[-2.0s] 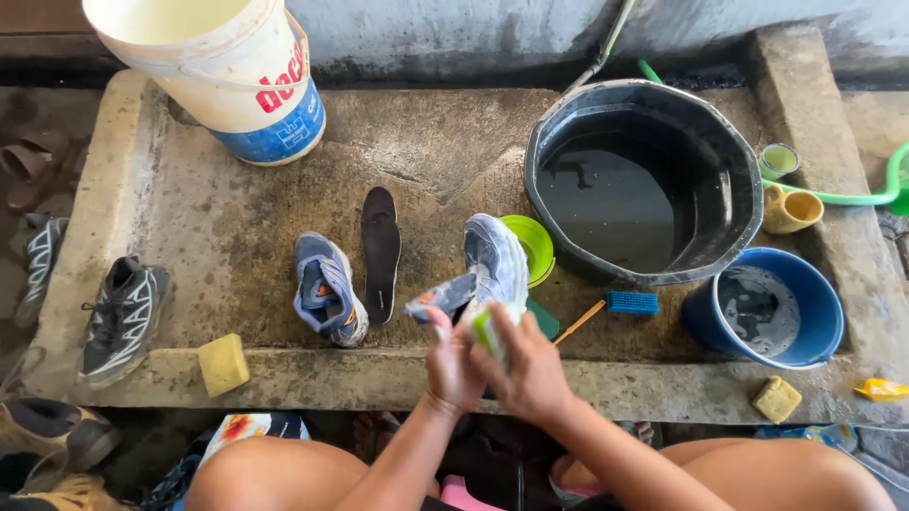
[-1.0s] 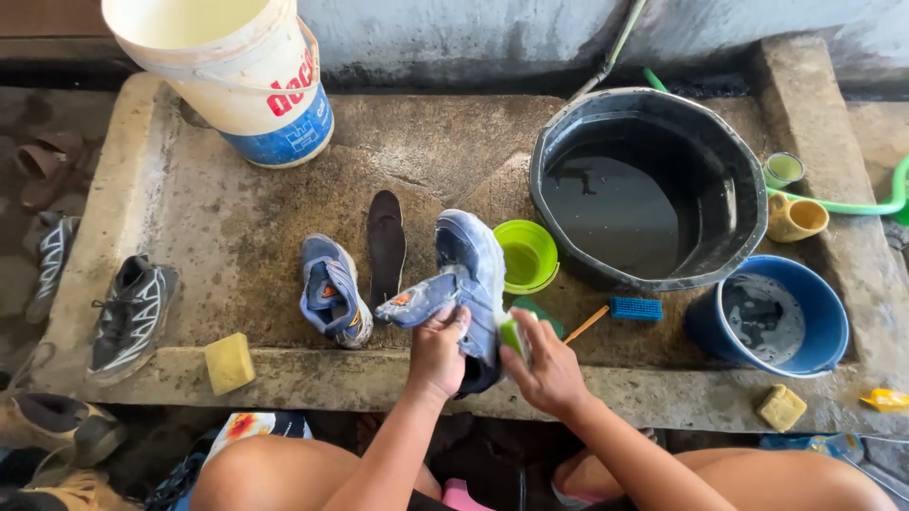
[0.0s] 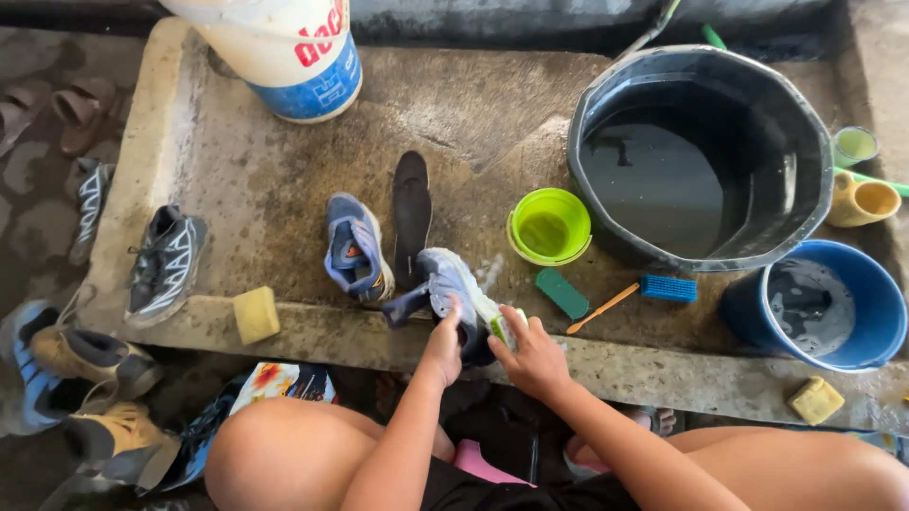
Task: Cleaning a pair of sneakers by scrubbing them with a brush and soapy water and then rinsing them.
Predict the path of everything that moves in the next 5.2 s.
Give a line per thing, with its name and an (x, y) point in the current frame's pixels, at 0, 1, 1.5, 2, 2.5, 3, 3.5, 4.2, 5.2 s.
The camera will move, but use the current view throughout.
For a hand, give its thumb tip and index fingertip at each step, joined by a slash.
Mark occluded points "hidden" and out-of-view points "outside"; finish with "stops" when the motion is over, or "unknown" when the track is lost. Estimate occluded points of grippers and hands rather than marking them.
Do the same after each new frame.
blue sneaker: (454, 298) (467, 285) (480, 292) (500, 282) (478, 282) (503, 278) (490, 271) (481, 282) (498, 268)
green and white scrub brush: (504, 328) (549, 294) (551, 292) (564, 305) (568, 277) (592, 289) (543, 315) (577, 271) (599, 292)
left hand: (459, 276)/(457, 300) (487, 291)/(509, 312) (488, 284)/(505, 299) (507, 294)/(508, 296) (519, 293)/(514, 286) (537, 304)/(520, 272) (520, 287)/(524, 295) (561, 338)/(550, 292) (496, 333)/(507, 293)
right hand: (492, 344)/(503, 310) (529, 315)/(550, 277) (540, 305)/(563, 266) (557, 292)/(580, 261) (563, 269)/(585, 237) (591, 269)/(604, 247) (536, 319)/(556, 283) (558, 291)/(572, 255) (590, 309)/(586, 295)

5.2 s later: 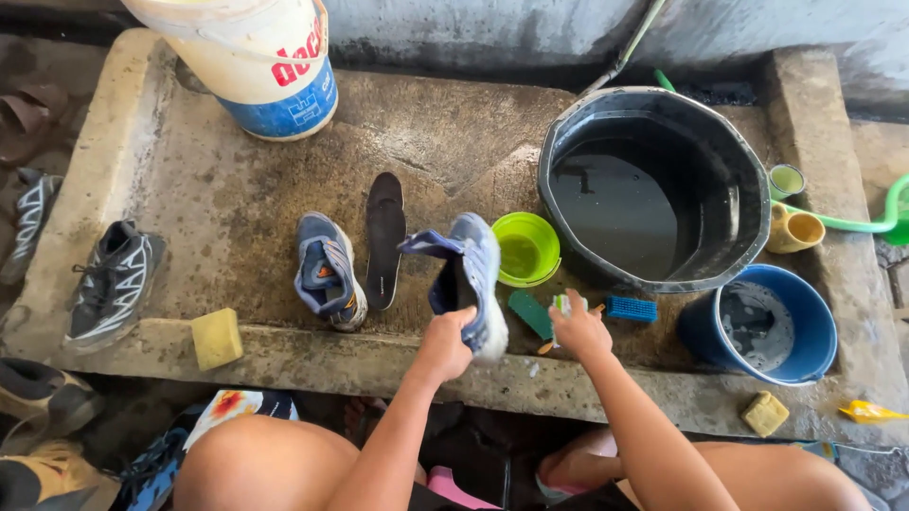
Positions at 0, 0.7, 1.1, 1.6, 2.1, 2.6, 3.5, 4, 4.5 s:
blue sneaker: (470, 284) (428, 274) (472, 285) (460, 272) (473, 271) (496, 288) (469, 267) (468, 267) (475, 279)
green and white scrub brush: (565, 308) (594, 317) stops
small lime green bucket: (523, 250) (481, 245) (518, 169) (649, 233) (587, 180) (480, 206) (539, 205) (530, 202) (585, 172)
left hand: (468, 348)/(479, 309) (452, 308)/(450, 302) (468, 302)/(460, 290) (469, 307)/(463, 293) (432, 292)/(439, 261) (449, 295)/(464, 262) (506, 306)/(442, 275) (507, 276)/(487, 262) (465, 258)/(461, 272)
right hand: (557, 324)/(552, 311) (514, 282)/(514, 242) (548, 222)/(538, 180) (654, 253)/(661, 221) (618, 207)/(631, 178) (527, 221)/(516, 182) (584, 238)/(582, 189) (569, 242)/(562, 197) (609, 215)/(623, 169)

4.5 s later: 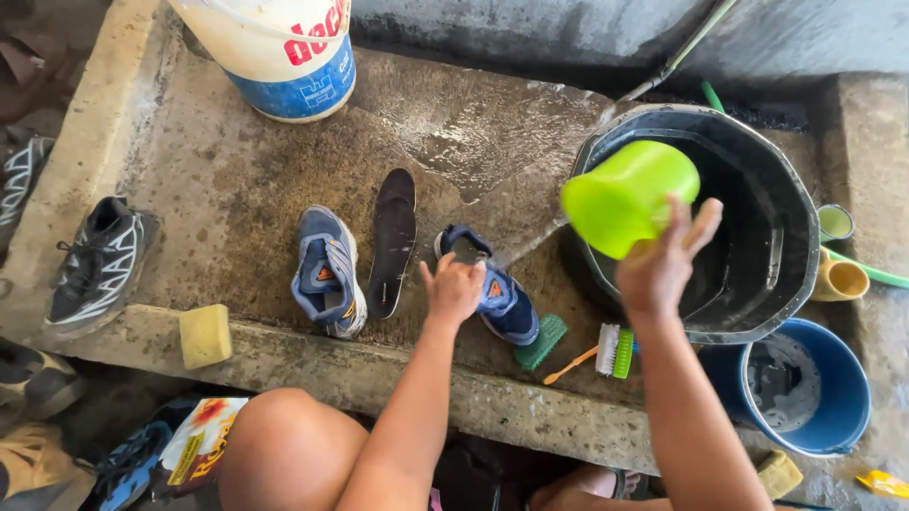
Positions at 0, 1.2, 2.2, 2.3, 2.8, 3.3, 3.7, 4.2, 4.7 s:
blue sneaker: (490, 288) (476, 321) (497, 337) stops
small lime green bucket: (629, 197) (754, 261) stops
orange toothbrush: (571, 365) (574, 339) (608, 369) (543, 379) (501, 358) (500, 361) (499, 363) (493, 402) (510, 401)
left hand: (481, 266)/(475, 279) (460, 324)/(444, 309) (504, 326)/(471, 312) (508, 328)/(474, 314) (510, 329)/(478, 315) (497, 334)/(479, 329) (504, 341)/(477, 319) (516, 359)/(482, 318) (521, 375)/(486, 321)
right hand: (646, 241)/(670, 195) (565, 343)/(564, 340) (632, 393)/(613, 375) (564, 396)/(537, 365) (510, 378)/(504, 370) (494, 356)/(495, 355) (503, 380)/(492, 372) (511, 422)/(483, 396) (534, 421)/(524, 416)

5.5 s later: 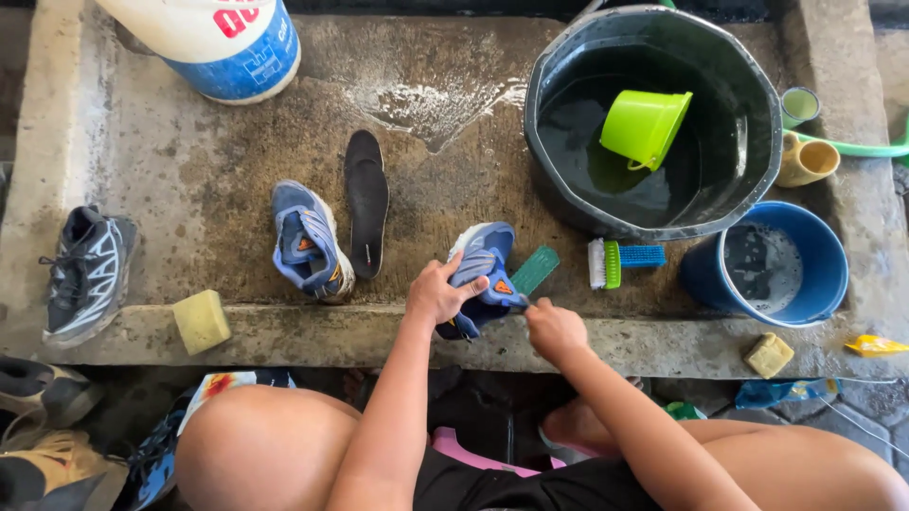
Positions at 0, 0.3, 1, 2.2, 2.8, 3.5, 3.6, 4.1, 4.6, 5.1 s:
blue sneaker: (477, 277) (471, 273) (473, 275) (465, 284) (468, 288) (472, 291) (470, 294) (478, 295) (487, 291) (491, 292)
orange toothbrush: (520, 309) (470, 305) (479, 291) (489, 318) (469, 302) (475, 298) (460, 293) (488, 273) (508, 283) (523, 296)
left hand: (490, 283)/(461, 256) (470, 264)/(452, 252) (464, 256)/(455, 256) (469, 289)/(453, 261) (455, 277)/(453, 276) (455, 272)/(458, 270) (462, 277)/(464, 270) (472, 276)/(477, 270) (477, 279)/(478, 273) (489, 298)/(482, 275)
right hand: (540, 324)/(533, 318) (498, 332)/(479, 311) (493, 309)/(489, 305) (514, 326)/(503, 316) (501, 308)/(500, 308) (490, 289)/(505, 292) (473, 284)/(480, 288) (511, 270)/(515, 271) (529, 288)/(538, 290) (545, 300)/(556, 304)

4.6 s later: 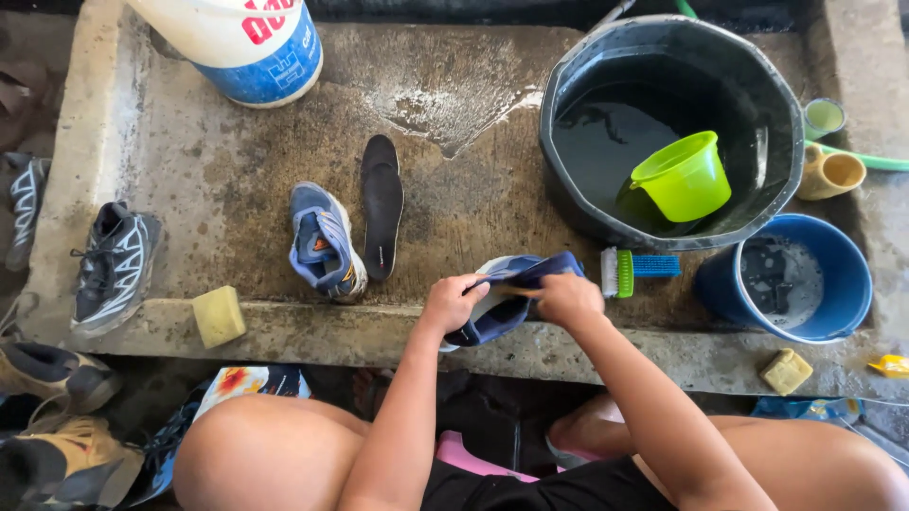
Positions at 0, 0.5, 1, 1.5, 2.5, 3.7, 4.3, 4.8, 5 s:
blue sneaker: (497, 298) (501, 299) (503, 293) (504, 295) (487, 290) (458, 211) (496, 209) stops
orange toothbrush: (518, 291) (532, 304) (530, 295) (516, 305) (561, 306) (583, 287) stops
left hand: (487, 286)/(489, 280) (499, 306)/(492, 282) (503, 293)/(486, 274) (505, 292)/(489, 277) (470, 298)/(450, 277) (482, 246)/(445, 217) (487, 261)/(460, 209) (500, 264)/(466, 221) (503, 267)/(466, 229)
right hand: (540, 296)/(549, 299) (555, 309)/(566, 313) (554, 318)/(567, 301) (532, 326)/(532, 316) (595, 318)/(591, 321) (529, 201)/(471, 229) (543, 192)/(517, 202) (541, 192)/(518, 208) (543, 190)/(521, 208)

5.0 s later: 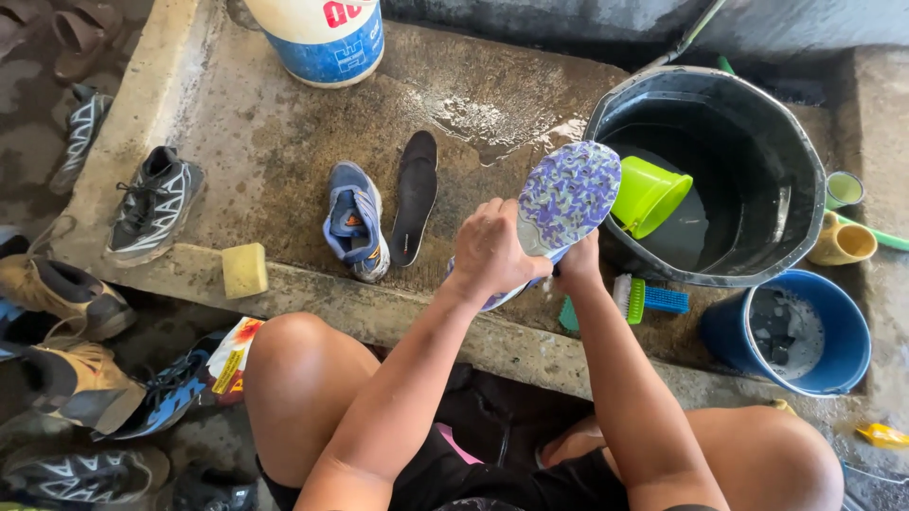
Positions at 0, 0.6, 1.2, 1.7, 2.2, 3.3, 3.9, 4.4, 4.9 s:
blue sneaker: (548, 217) (565, 196) (547, 214) (548, 209) (517, 236) (522, 261) (526, 258) (520, 250) (501, 248)
green and white scrub brush: (629, 298) (629, 298) (629, 298) (629, 298) (629, 298) (605, 298) (762, 323) (668, 217) (530, 271)
left hand: (547, 264)/(516, 224) (525, 182)/(523, 188) (521, 190)/(542, 233) (525, 184)/(546, 210) (508, 225)/(480, 199) (513, 289)/(531, 225) (512, 283)/(530, 224) (518, 280)/(511, 210) (492, 271)/(488, 212)
right hand: (588, 205)/(562, 221) (590, 198)/(566, 215) (574, 210)/(553, 222) (565, 214)/(545, 223) (594, 215)/(531, 226) (606, 315)/(628, 299) (762, 333)/(772, 321) (668, 228)/(687, 198) (517, 297)/(521, 268)

